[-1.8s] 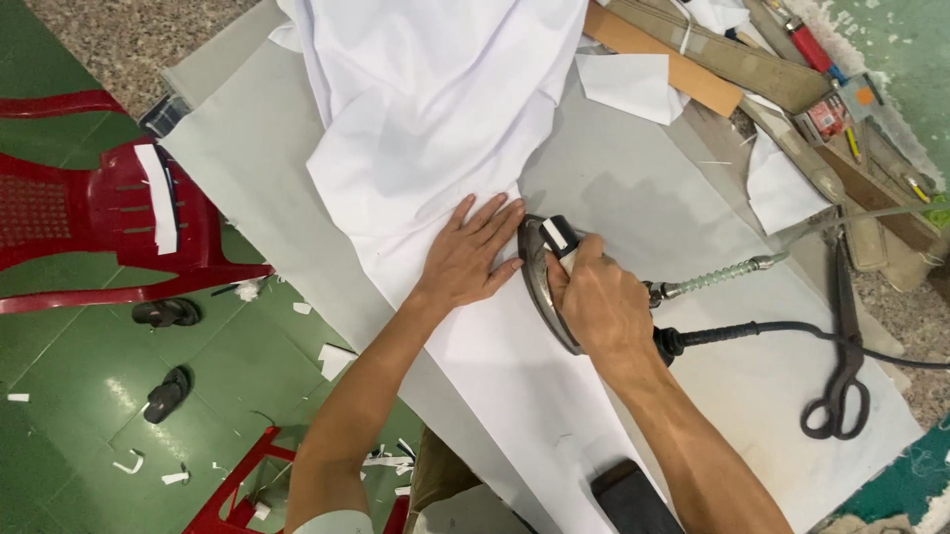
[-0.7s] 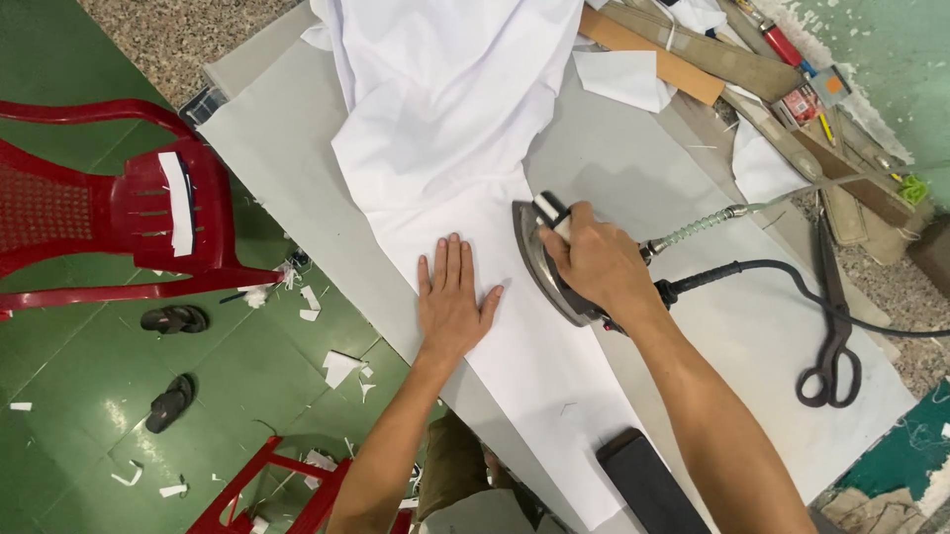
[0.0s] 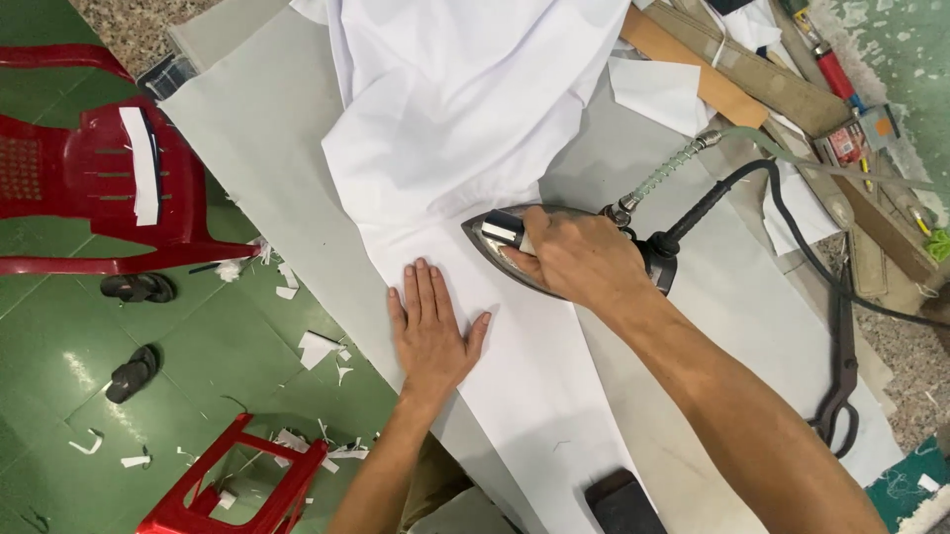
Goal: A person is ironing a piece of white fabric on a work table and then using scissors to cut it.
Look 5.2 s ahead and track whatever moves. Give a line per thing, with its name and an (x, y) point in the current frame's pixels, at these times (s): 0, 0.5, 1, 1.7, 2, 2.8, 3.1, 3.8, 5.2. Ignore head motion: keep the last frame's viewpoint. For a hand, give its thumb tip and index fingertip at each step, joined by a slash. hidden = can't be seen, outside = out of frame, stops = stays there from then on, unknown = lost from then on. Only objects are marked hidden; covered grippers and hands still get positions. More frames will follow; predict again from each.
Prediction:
steam iron: (567, 252) (567, 255) (566, 254) (571, 260) (569, 255) (625, 272) (683, 300) (689, 306) (653, 456)
black rectangular pressing block: (626, 509) (626, 509) (631, 515) (553, 367) (551, 365) (551, 366) (542, 334) (513, 239) (513, 239)
left hand: (489, 315)/(436, 270) (502, 338)/(462, 291) outside (565, 404)/(580, 359) (565, 405)/(577, 354) (557, 394)/(579, 355) (549, 363)/(571, 330) (597, 432)/(603, 390) outside/(653, 525)
right hand: (512, 250)/(546, 237) (507, 252)/(544, 234) (506, 249)/(545, 225) (513, 255)/(544, 239) (525, 255)/(547, 238) (596, 260)/(607, 249) (659, 275)/(696, 269) (675, 272)/(697, 257) (620, 434)/(640, 429)

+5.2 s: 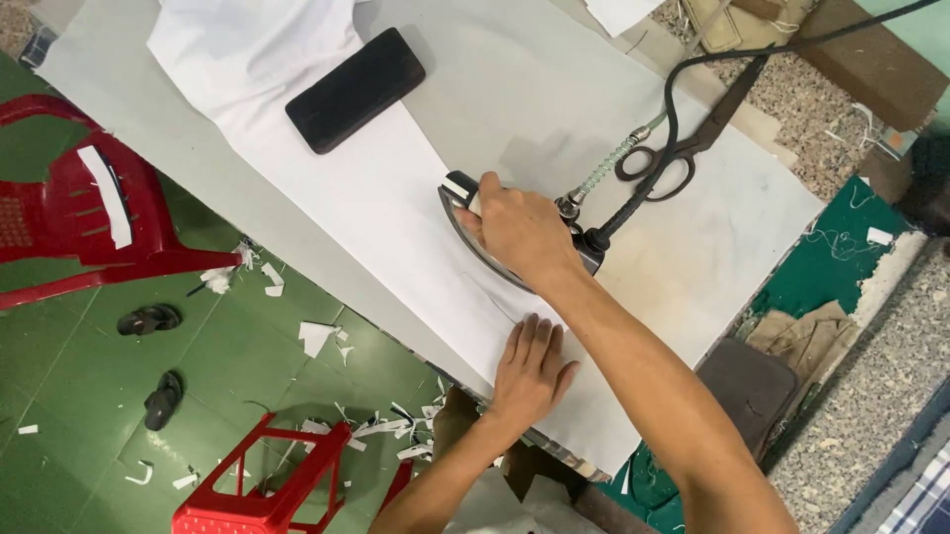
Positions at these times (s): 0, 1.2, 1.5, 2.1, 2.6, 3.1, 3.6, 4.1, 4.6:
steam iron: (509, 233) (513, 235) (515, 246) (558, 309) (569, 326) (569, 335) (592, 361) (607, 339) (623, 359)
black rectangular pressing block: (355, 90) (355, 90) (355, 90) (355, 90) (355, 90) (355, 90) (355, 90) (357, 88) (413, 164)
left hand: (576, 362)/(562, 327) (577, 357)/(572, 316) (578, 360)/(573, 319) (533, 384)/(516, 370) (531, 384)/(515, 374) (545, 396)/(529, 384) (569, 496)/(578, 458) (392, 137)/(362, 88) (415, 195)/(441, 149)
right hand: (463, 215)/(493, 213) (468, 224)/(503, 213) (472, 224)/(504, 220) (516, 289)/(542, 284) (533, 308)/(558, 303) (530, 306)/(557, 301) (551, 336)/(582, 330) (561, 339)/(590, 327) (583, 363)/(606, 350)

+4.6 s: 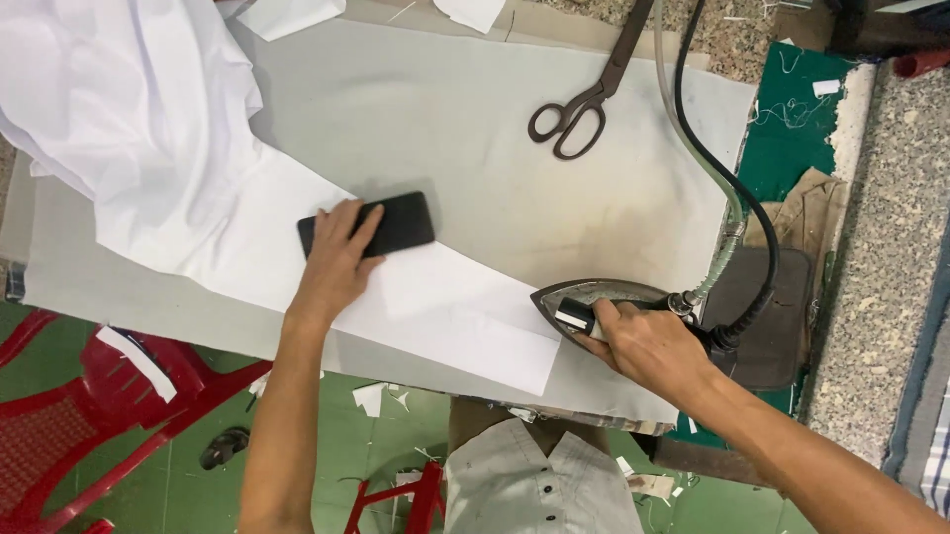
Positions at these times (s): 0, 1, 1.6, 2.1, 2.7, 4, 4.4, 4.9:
steam iron: (623, 320) (678, 343) (762, 317) (763, 313) (768, 322) stops
white long-sleeved shirt: (186, 178) (186, 178) (186, 178) (186, 178) (186, 178) (187, 161) (191, 152) (192, 165)
black rectangular pressing block: (367, 227) (510, 278) (525, 283) (527, 286) (521, 285) (528, 145) stops
large tailor's scissors: (606, 83) (606, 83) (606, 83) (606, 83) (604, 80) (585, 489) (540, 510) (533, 482)
left hand: (380, 255)/(382, 206) (509, 308)/(540, 262) (517, 313)/(553, 267) (522, 318)/(554, 269) (515, 302)/(554, 269) (555, 367)/(560, 315) (524, 384)/(529, 348) (530, 387)/(536, 383)
right hand: (590, 339)/(607, 318) (650, 361)/(671, 339) (784, 289)/(821, 283) (734, 343)/(775, 308) (547, 130)/(583, 98) outside/(551, 518) outside outside/(512, 503)

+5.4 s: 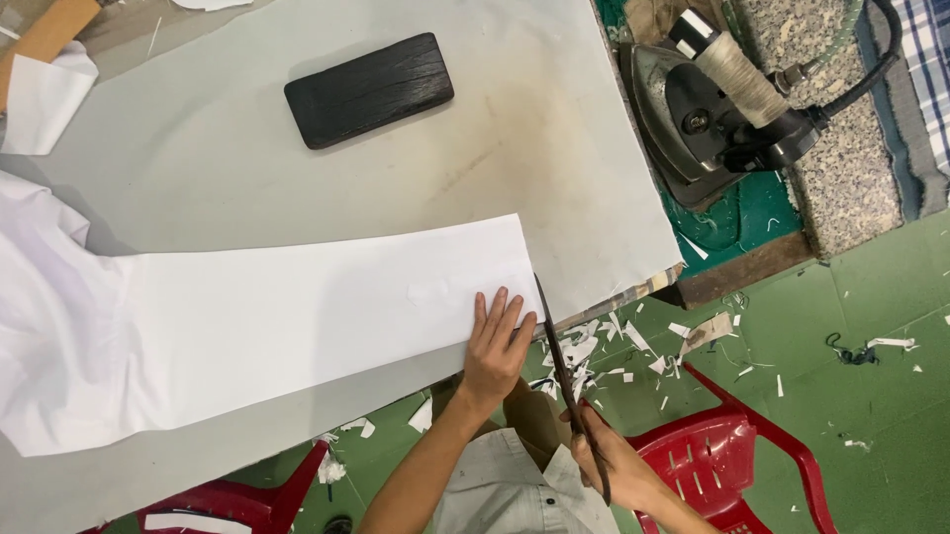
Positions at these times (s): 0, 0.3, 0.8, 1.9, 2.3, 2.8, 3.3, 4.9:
steam iron: (710, 111) (710, 111) (710, 111) (710, 111) (710, 111) (710, 111) (710, 111) (685, 106)
black rectangular pressing block: (370, 90) (370, 90) (370, 90) (370, 90) (370, 90) (370, 90) (370, 90) (257, 272)
large tailor's scissors: (564, 383) (563, 377) (561, 361) (549, 329) (550, 324) (560, 309) (500, 56) outside
left hand: (530, 318)/(532, 316) (530, 317)/(532, 316) (533, 321)/(533, 316) (534, 326)/(532, 319) (533, 325)/(532, 319) (542, 330)/(532, 320) (385, 235)/(354, 203) (292, 283)/(239, 276)
right hand: (572, 435)/(557, 423) (569, 432)/(557, 423) (570, 418)/(555, 409) (548, 381)/(543, 385) (556, 375)/(540, 365) (560, 359)/(550, 358) (500, 126)/(521, 80) (660, 88)/(672, 52)

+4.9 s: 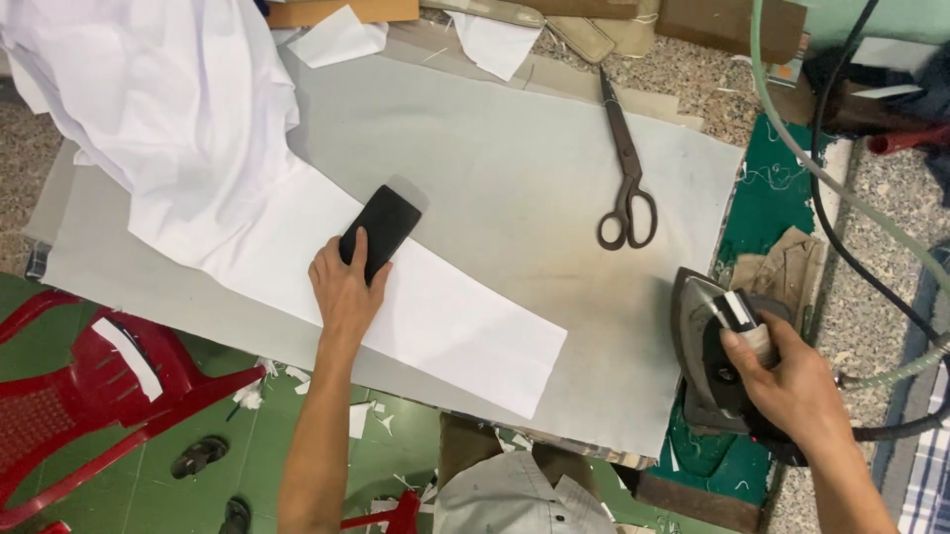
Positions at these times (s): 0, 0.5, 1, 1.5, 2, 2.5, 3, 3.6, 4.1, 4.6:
steam iron: (735, 356) (512, 294) (547, 314) (569, 325) (578, 330) (568, 325) (687, 390) (748, 363) stops
black rectangular pressing block: (374, 237) (351, 246) (351, 246) (358, 243) (354, 244) (357, 244) (513, 301) (545, 315) (454, 205) (372, 87)
right hand: (726, 336)/(750, 317) (459, 303)/(470, 273) (497, 325)/(520, 307) (530, 340)/(550, 324) (539, 346)/(558, 328) (535, 335)/(547, 321) (662, 400)/(679, 381) (744, 365)/(793, 336) (390, 454)/(374, 424) (660, 413)/(685, 410)

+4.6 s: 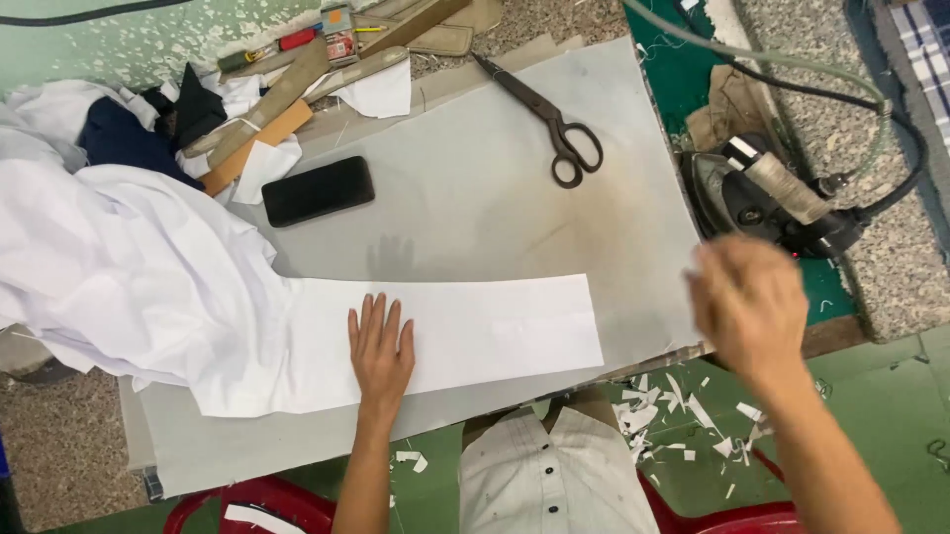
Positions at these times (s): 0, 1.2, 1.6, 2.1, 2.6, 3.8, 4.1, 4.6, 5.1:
steam iron: (760, 205) (760, 205) (760, 205) (760, 205) (760, 205) (760, 205) (760, 205) (760, 205) (749, 248)
white long-sleeved shirt: (223, 304) (223, 304) (231, 302) (182, 321) (61, 439) (190, 328) (217, 326) stops
left hand: (407, 322)/(399, 305) (288, 424)/(283, 413) (269, 408)/(270, 394) (213, 418)/(211, 407) outside (465, 336)/(443, 297) (471, 334)/(446, 295) (696, 404)/(684, 353) (524, 349)/(488, 316)
right hand: (689, 292)/(704, 276) (619, 443)/(616, 434) (551, 403)/(543, 392) (578, 348)/(554, 336) (491, 428)/(483, 417) (529, 336)/(549, 305) (693, 323)/(730, 301) (809, 227)/(804, 194) (727, 238)/(750, 200)

